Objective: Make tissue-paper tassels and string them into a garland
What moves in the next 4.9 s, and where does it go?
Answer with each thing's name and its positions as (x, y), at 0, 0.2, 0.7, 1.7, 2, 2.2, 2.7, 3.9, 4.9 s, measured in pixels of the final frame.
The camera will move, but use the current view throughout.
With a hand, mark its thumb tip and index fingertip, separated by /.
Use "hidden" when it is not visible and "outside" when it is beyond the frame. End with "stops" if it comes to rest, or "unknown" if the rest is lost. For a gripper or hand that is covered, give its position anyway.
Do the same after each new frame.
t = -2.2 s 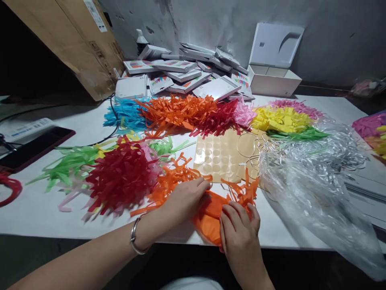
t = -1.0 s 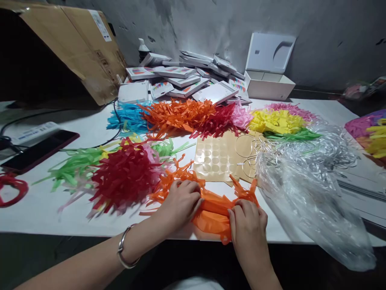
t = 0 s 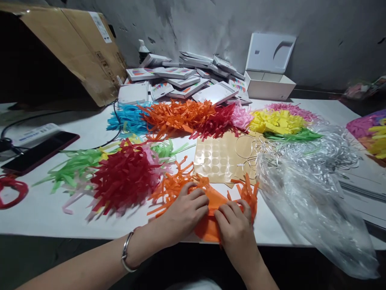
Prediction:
orange fringed tissue-paper tassel: (212, 208) (215, 211) (217, 211) (214, 209) (214, 207) (215, 208) (221, 211) (236, 203) (292, 237)
left hand: (206, 208)/(204, 215) (204, 211)/(203, 214) (208, 211)/(207, 213) (208, 207)/(210, 211) (208, 203)/(210, 209) (207, 203)/(209, 208) (210, 202)/(208, 206) (211, 221)/(228, 215) unknown
right hand: (223, 214)/(215, 217) (231, 218)/(224, 218) (232, 208)/(226, 210) (225, 211)/(218, 209) (222, 208)/(216, 212) (228, 210)/(222, 215) (233, 208)/(229, 213) (259, 203)/(252, 202) (321, 258)/(309, 248)

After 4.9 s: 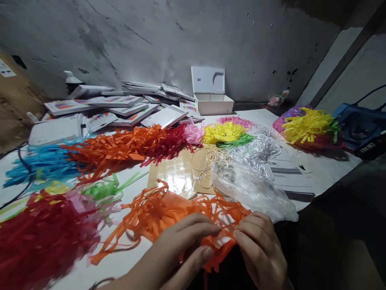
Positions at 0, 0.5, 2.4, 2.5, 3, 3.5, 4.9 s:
orange fringed tissue-paper tassel: (222, 234) (223, 256) (256, 216) (250, 225) (250, 226) stops
clear plastic bag: (252, 188) (252, 188) (244, 189) (248, 190) (242, 192) (243, 193) (247, 190)
right hand: (243, 240)/(232, 237) (237, 252)/(227, 251) (261, 198)/(258, 206) (254, 206)/(253, 215) stops

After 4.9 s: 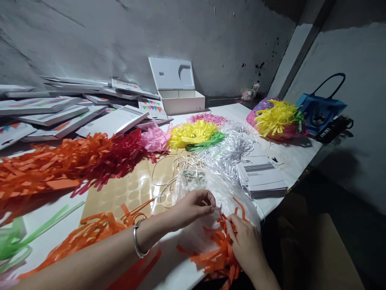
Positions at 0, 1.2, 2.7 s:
orange fringed tissue-paper tassel: (221, 248) (228, 244) (211, 250)
clear plastic bag: (216, 205) (219, 204) (224, 211)
left hand: (218, 211)/(215, 209) (216, 209)/(214, 203) (220, 222)/(217, 227)
right hand: (229, 220)/(228, 231) (238, 221)/(232, 220) (218, 225)/(213, 224)

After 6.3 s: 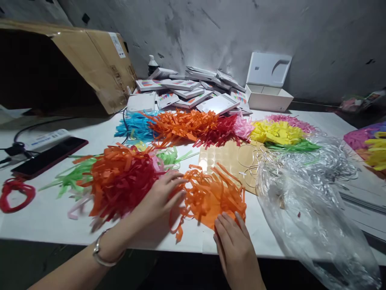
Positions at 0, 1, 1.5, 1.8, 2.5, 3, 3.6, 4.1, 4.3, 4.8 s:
orange fringed tissue-paper tassel: (211, 201) (211, 216) (211, 221) (209, 224) (211, 223) (208, 223) (205, 221) (204, 213) (205, 214) (201, 212)
left hand: (184, 193)/(189, 187) (211, 260)/(214, 241) (201, 242)/(210, 244) (198, 243)/(208, 244) (196, 236)/(207, 239) (190, 239)/(201, 242) (188, 236)/(198, 239) (191, 204)/(189, 211) (190, 205)/(190, 211) (189, 205)/(192, 205)
right hand: (221, 233)/(213, 222) (223, 229)/(222, 216) (224, 246)/(213, 238) (219, 256)/(220, 232) (269, 249)/(263, 222) (230, 239)/(229, 244) (220, 236)/(211, 238) (218, 206)/(216, 214) (220, 204)/(217, 210) (212, 224)/(205, 224)

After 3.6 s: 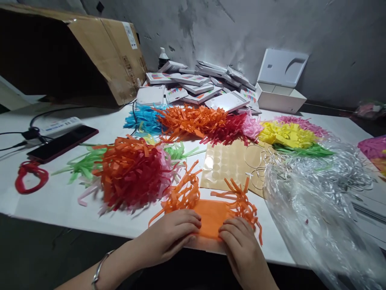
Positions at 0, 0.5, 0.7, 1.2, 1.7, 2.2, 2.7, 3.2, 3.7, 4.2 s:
orange fringed tissue-paper tassel: (211, 218) (209, 210) (210, 211) (206, 209) (207, 216) (207, 214) (201, 215) (211, 218) (205, 216) (212, 219)
left hand: (193, 232)/(203, 236) (196, 200)/(195, 207) (196, 200)/(195, 207) (195, 201)/(198, 201) (196, 218)/(198, 224) (192, 207)/(191, 209) (199, 216)/(198, 221) (196, 211)/(195, 218) (201, 213)/(200, 220) (202, 214)/(201, 220)
right hand: (226, 236)/(217, 237) (224, 204)/(221, 213) (226, 203)/(222, 209) (218, 222)/(210, 222) (220, 223)/(215, 227) (222, 211)/(219, 209) (205, 220)/(203, 221) (232, 218)/(229, 222) (212, 218)/(208, 222) (227, 221)/(222, 226)

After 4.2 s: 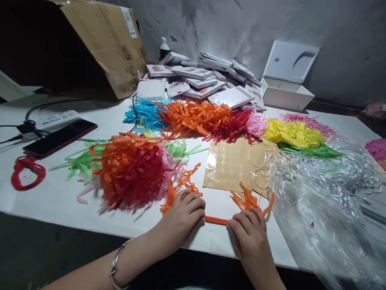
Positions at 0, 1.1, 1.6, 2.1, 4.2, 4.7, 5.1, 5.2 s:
orange fringed tissue-paper tassel: (215, 221) (221, 244) (236, 226) (304, 259) (246, 265) (209, 233) hidden hidden
left hand: (205, 215)/(204, 221) (245, 250)/(230, 249) (255, 235)/(261, 238) (317, 222)/(325, 229) (281, 265)/(271, 258) (208, 230)/(207, 236) (121, 203)/(146, 194) (107, 194)/(126, 190)
right hand: (231, 223)/(226, 228) (249, 243)/(237, 239) (266, 241)/(261, 226) (367, 267)/(334, 255) (273, 259)/(258, 264) unknown

